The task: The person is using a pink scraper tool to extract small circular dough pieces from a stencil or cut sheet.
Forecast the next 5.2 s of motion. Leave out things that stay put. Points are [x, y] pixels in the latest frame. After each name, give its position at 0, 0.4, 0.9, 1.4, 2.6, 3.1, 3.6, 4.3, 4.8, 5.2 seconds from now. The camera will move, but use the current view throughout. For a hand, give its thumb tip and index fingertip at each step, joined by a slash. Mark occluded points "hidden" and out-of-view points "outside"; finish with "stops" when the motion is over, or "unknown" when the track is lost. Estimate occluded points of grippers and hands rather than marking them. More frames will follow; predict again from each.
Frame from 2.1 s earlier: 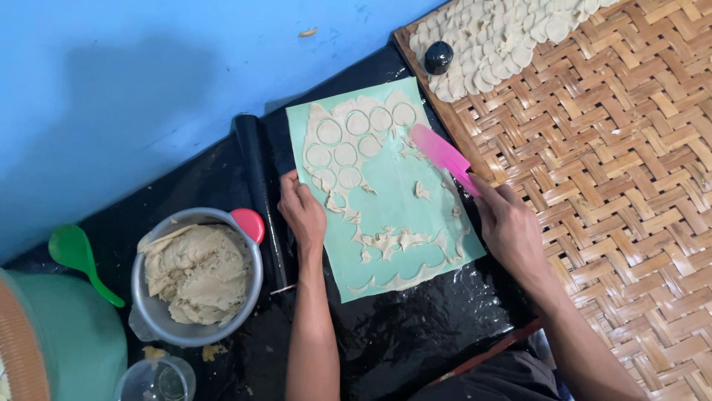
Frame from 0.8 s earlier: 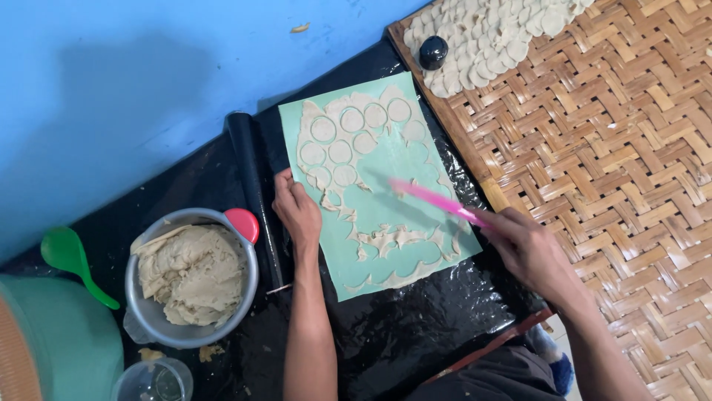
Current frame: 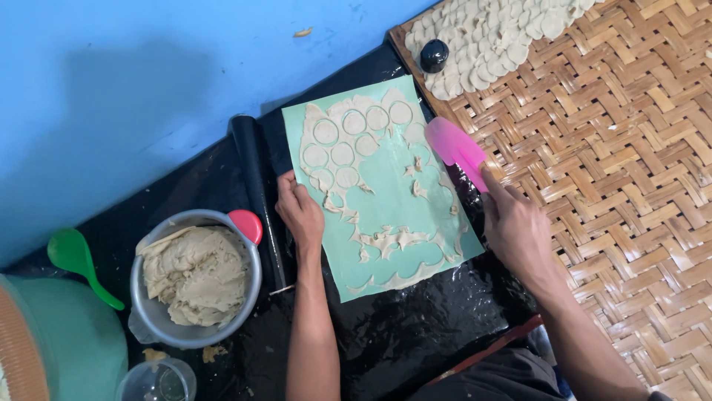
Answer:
pink plastic scraper: [462, 153] [459, 149] [455, 152] [447, 150] [558, 68] [585, 71] [416, 151] stops
round dough piece: [415, 134] [415, 134] [415, 134] [412, 130] [564, 18] [537, 34] stops
right hand: [487, 197]/[483, 166] [480, 198]/[480, 167] [479, 200]/[475, 169] [478, 194]/[474, 174] [569, 115]/[569, 98] [588, 134]/[599, 101] [452, 195]/[443, 167] [450, 193]/[443, 165] [450, 187]/[441, 159] [449, 192]/[440, 165]

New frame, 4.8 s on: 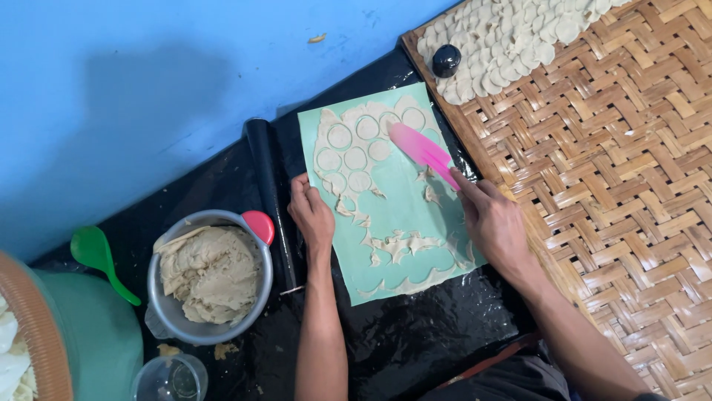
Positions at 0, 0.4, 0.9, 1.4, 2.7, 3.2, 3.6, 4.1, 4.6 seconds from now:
pink plastic scraper: [427, 154] [429, 158] [423, 160] [417, 164] [598, 83] [629, 75] [544, 151] [474, 173] [472, 204]
green sheet with cut dough: [390, 194] [390, 194] [390, 194] [390, 194] [448, 198] [446, 198] [452, 196] [450, 193] [447, 193]
round dough piece: [379, 149] [379, 149] [379, 149] [373, 150] [578, 49] hidden hidden hidden hidden
left hand: [309, 186]/[314, 177] [309, 185]/[314, 176] [308, 188]/[315, 177] [308, 187]/[315, 178] [356, 183]/[362, 173] [356, 183]/[362, 170] [362, 181]/[367, 170] stops
right hand: [462, 197]/[453, 169] [460, 202]/[452, 175] [457, 200]/[449, 175] [459, 204]/[448, 183] [610, 133]/[612, 113] [636, 138]/[647, 106] [564, 206]/[568, 178] [508, 222]/[505, 193] [516, 249]/[505, 223]

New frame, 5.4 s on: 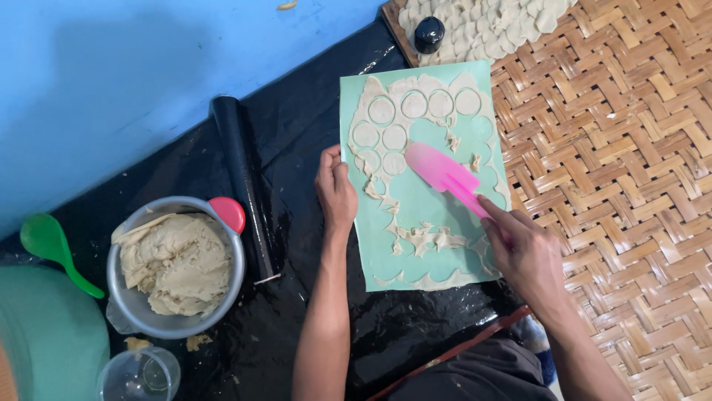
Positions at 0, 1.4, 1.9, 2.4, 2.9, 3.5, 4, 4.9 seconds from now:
pink plastic scraper: [447, 177] [608, 58] [606, 56] [579, 69] [441, 168] [475, 148] [448, 152] [439, 153]
round dough piece: [394, 163] [568, 20] [564, 22] hidden hidden hidden hidden hidden
right hand: [486, 223]/[481, 197] [609, 117]/[614, 95] [611, 107]/[620, 86] [591, 132]/[595, 103] [483, 217]/[475, 189] [504, 208]/[502, 180] [482, 200]/[477, 170] [480, 198]/[474, 172]

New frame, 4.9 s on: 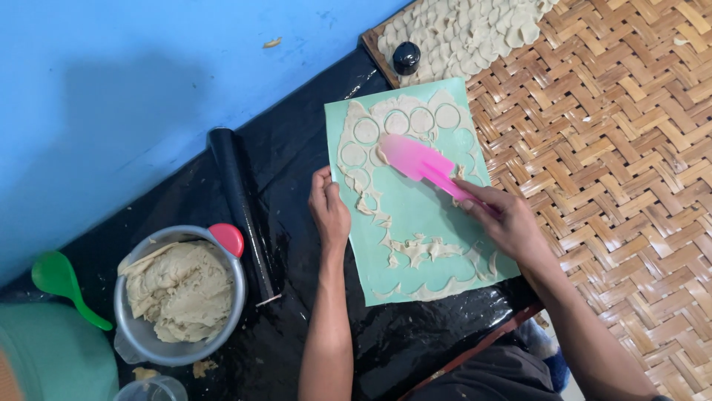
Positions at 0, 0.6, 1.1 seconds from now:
pink plastic scraper: [423, 165] [440, 165] [422, 164]
right hand: [465, 206]/[457, 181] [484, 210]/[475, 184] [464, 202]/[458, 179]

